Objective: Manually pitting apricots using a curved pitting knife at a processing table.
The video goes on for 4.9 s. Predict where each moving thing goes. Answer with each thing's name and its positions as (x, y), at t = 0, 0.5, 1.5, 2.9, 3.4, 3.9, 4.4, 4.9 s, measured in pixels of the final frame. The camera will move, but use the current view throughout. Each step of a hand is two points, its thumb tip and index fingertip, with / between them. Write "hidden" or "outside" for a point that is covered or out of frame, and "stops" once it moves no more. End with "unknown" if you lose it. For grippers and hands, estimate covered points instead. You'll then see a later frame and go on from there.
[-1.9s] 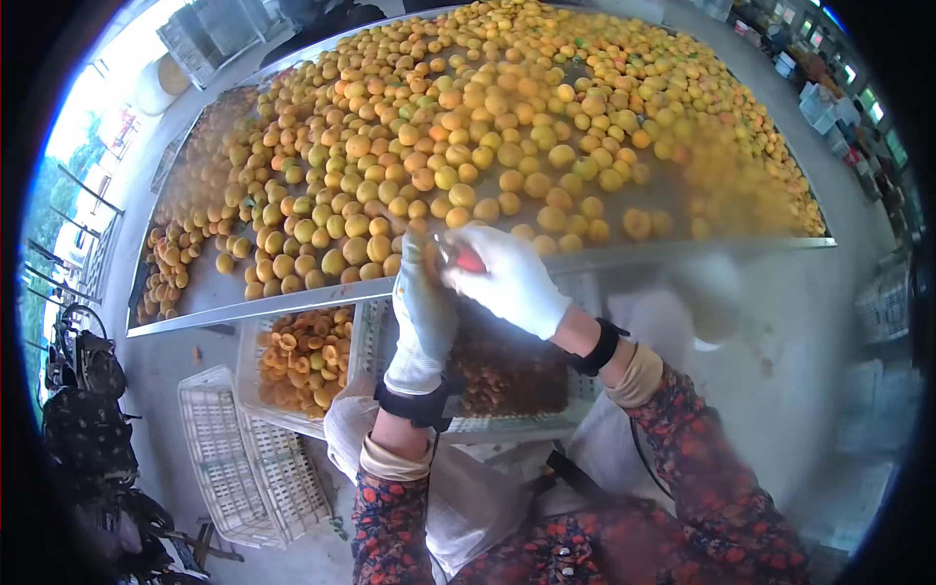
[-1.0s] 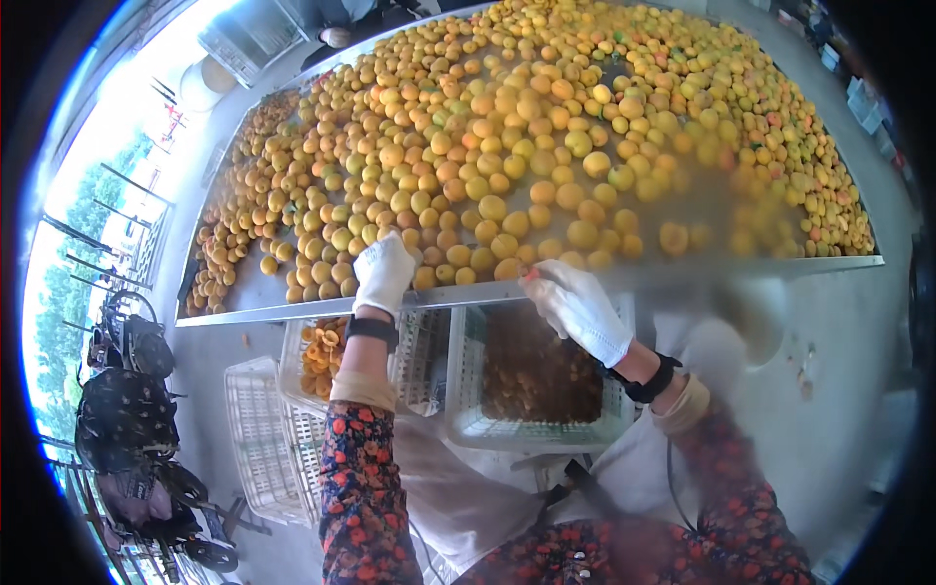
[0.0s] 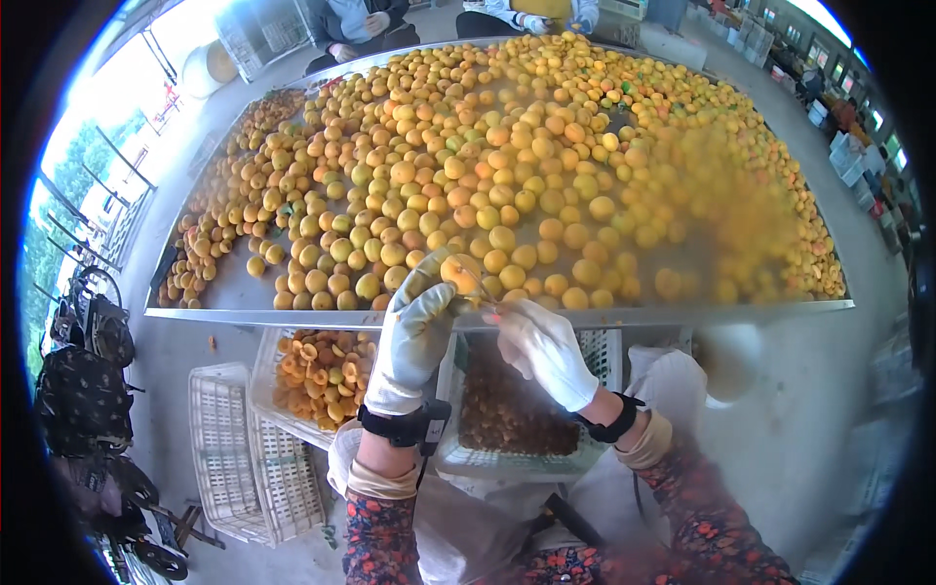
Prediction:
curved pitting knife with red handle: (487, 304) (467, 312) (439, 344) (477, 348) (476, 308) (504, 331) (514, 286) (556, 242)
yellow-orange apricot: (461, 273) (439, 287) (413, 317) (456, 321) (455, 277) (399, 273) (500, 293) (457, 318)
left hand: (444, 288)/(451, 251) (419, 295)/(434, 264) (410, 328)/(409, 301) (425, 317)/(457, 309) (425, 275)/(459, 258) (376, 275)/(418, 260) (489, 300)/(499, 295) (459, 310)/(475, 309)
right hand: (503, 325)/(493, 326) (481, 331)/(473, 333) (449, 361)/(441, 363) (485, 362)/(478, 352) (484, 324)/(478, 327) (513, 337)/(513, 334) (503, 292)/(521, 292) (548, 262)/(533, 268)

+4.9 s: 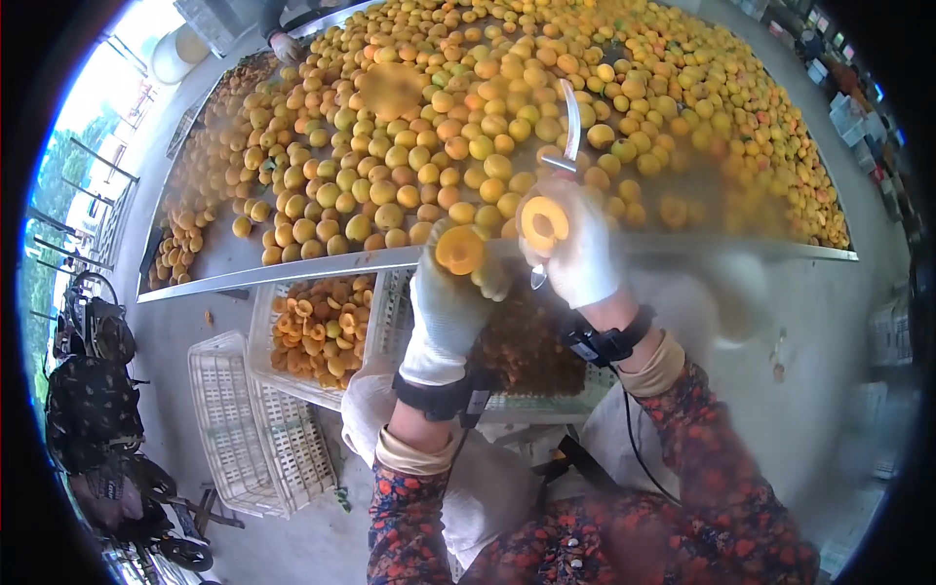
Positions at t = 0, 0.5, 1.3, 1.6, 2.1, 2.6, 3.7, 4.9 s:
curved pitting knife with red handle: (563, 164) (503, 187) (602, 142) (589, 159) (574, 184) (597, 153) (618, 158) (590, 161)
yellow-orange apricot: (459, 250) (479, 252) (514, 256) stops
orange apricot half: (543, 224) (490, 248) hidden hidden hidden hidden hidden hidden
left hand: (461, 241)/(478, 240) (421, 262)/(417, 240) (476, 217)/(524, 232) (512, 232)/(513, 237) (500, 248)/(495, 236) (530, 258)/(498, 231) (526, 252)/(496, 223) (515, 240)/(504, 230)
right hand: (555, 185)/(539, 192) (491, 208)/(488, 210) (569, 137)/(565, 165) (552, 163)/(542, 154) (539, 185)/(530, 179) (573, 141)/(574, 192) (578, 149)/(572, 182) (559, 156)/(557, 190)

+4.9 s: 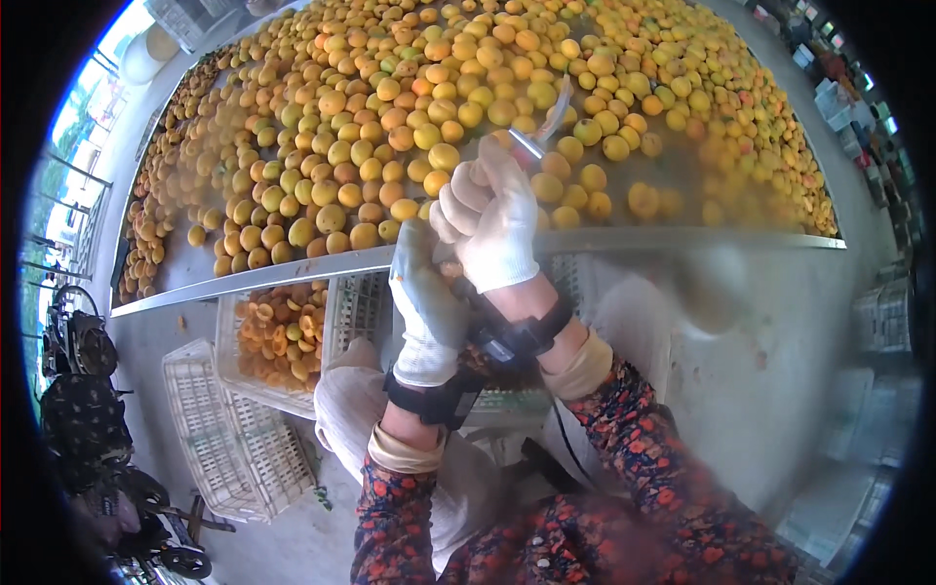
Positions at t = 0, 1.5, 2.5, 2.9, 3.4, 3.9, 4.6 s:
curved pitting knife with red handle: (528, 148) (482, 307) (412, 258) (410, 257) (417, 247) (418, 248) (409, 229)
yellow-green apricot: hidden (245, 230) (363, 215) (363, 214) (368, 221) (376, 222) (378, 201)
left hand: (451, 241)/(439, 230) (258, 239)/(250, 239) (342, 236)/(358, 185) (343, 236)/(352, 188) (355, 234)/(361, 203) (375, 237)/(365, 203) (346, 209)/(383, 194)
right hand: (490, 144)/(488, 184) (482, 333)/(496, 314) (432, 279)/(419, 274) (430, 275)/(416, 268) (427, 265)/(419, 263) (431, 262)/(424, 275) (419, 248)/(418, 257)

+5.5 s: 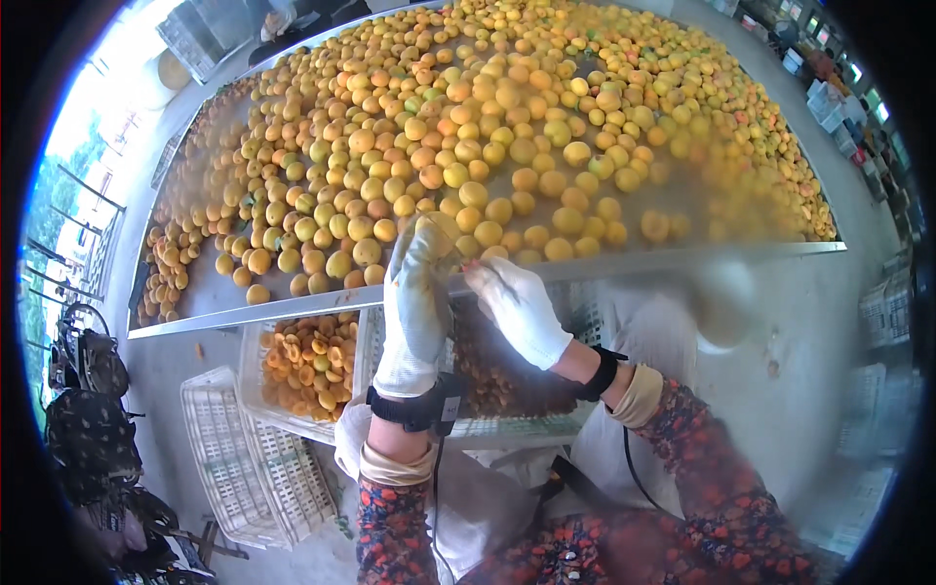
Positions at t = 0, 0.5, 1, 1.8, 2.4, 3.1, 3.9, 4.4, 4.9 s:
curved pitting knife with red handle: (465, 265) (461, 268) (459, 256) (470, 213) (489, 190) (489, 148) (458, 166) (452, 174) (481, 174)
yellow-green apricot: (437, 234) (431, 235) (425, 220) (436, 244) (444, 260) (427, 282) (411, 285) (401, 291) hidden
yellow apricot half: hidden hidden hidden hidden (481, 244) (455, 206) (419, 230) (440, 209) (465, 211)
left hand: (413, 225)/(440, 214) (429, 246)/(426, 220) (395, 217)/(423, 203) (445, 241)/(447, 237) (422, 244)/(460, 262) (400, 264)/(433, 267) (409, 278)/(404, 263) (415, 284)/(393, 269) (426, 268)/(419, 259)
right hand: (476, 272)/(468, 282) (471, 285)/(472, 284) (466, 268)/(466, 269) (452, 224)/(472, 237) (472, 227)/(472, 222) (434, 191)/(456, 174) (404, 228)/(408, 190) (451, 167)/(434, 190) (478, 174)/(460, 186)

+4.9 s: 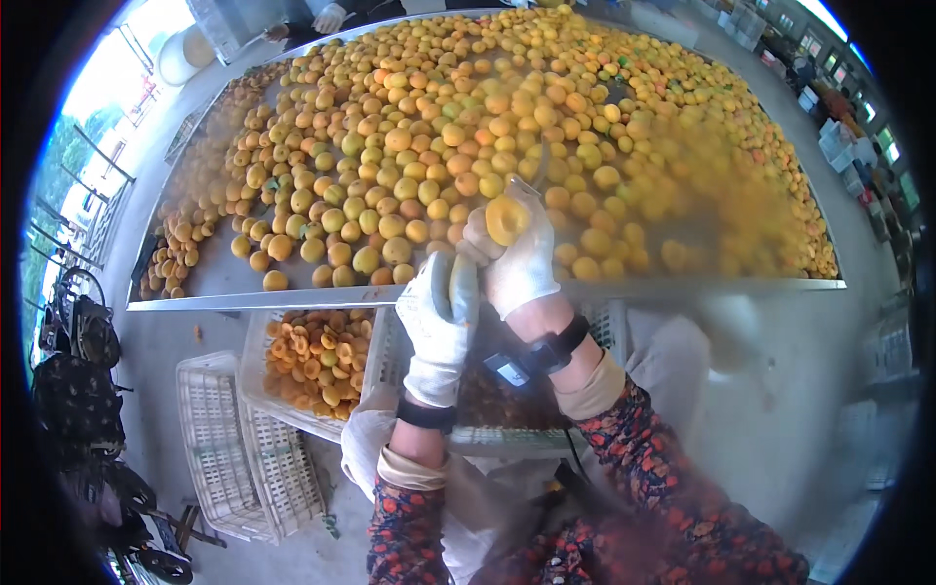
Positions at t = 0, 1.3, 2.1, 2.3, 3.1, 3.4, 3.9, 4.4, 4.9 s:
curved pitting knife with red handle: (525, 187) (569, 268) (523, 303) (546, 301) (552, 304) (552, 301) (546, 292) (489, 298) (485, 287)
yellow-green apricot: hidden (535, 316) (339, 346) (261, 335) hidden hidden hidden hidden hidden
orange apricot: hidden hidden hidden hidden (238, 238) (237, 240) (328, 216) (431, 259) (440, 241)
left hand: (463, 272)/(457, 262) (543, 337)/(542, 328) (339, 362)/(337, 337) (259, 328)/(235, 316) (409, 253)/(392, 229) (249, 246)/(240, 245) (340, 241)/(331, 194) (392, 257)/(420, 224) (421, 247)/(430, 222)
right hand: (523, 186)/(503, 196) (556, 281)/(545, 288) (524, 316)/(527, 318) (544, 313)/(547, 319) (548, 326)/(553, 335) (548, 319)/(555, 331) (554, 303)/(536, 308) (520, 325)/(494, 299) (507, 307)/(493, 295)

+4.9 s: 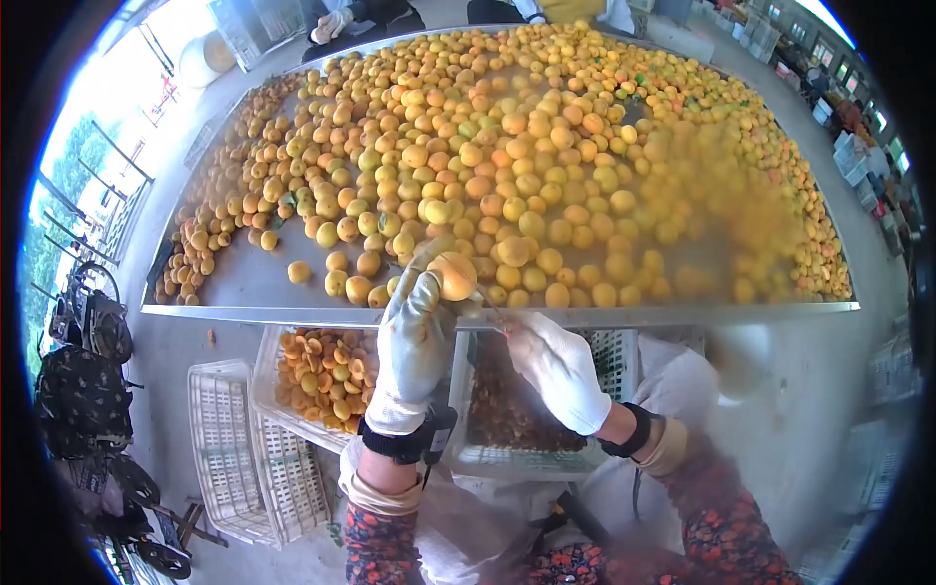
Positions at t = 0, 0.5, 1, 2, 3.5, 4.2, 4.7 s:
curved pitting knife with red handle: (497, 317) (502, 299) (501, 302) (495, 307) (468, 238) (531, 237) (588, 247)
orange apricot: (452, 275) (467, 264) (479, 276) (458, 261) (376, 362) (451, 344) (526, 327)
orange apricot half: hidden hidden hidden hidden (453, 297) (500, 280) (566, 276)
left hand: (434, 276)/(445, 249) (454, 272)/(470, 247) (444, 267)/(468, 255) (424, 255)/(466, 252) (347, 322)/(402, 321) (456, 323)/(451, 321) (497, 308)/(483, 310)
right hand: (518, 337)/(505, 326) (508, 315)/(499, 318) (502, 313)/(495, 317) (501, 320)/(500, 313) (465, 249)/(440, 271) (531, 237)/(506, 254) (583, 241)/(564, 258)

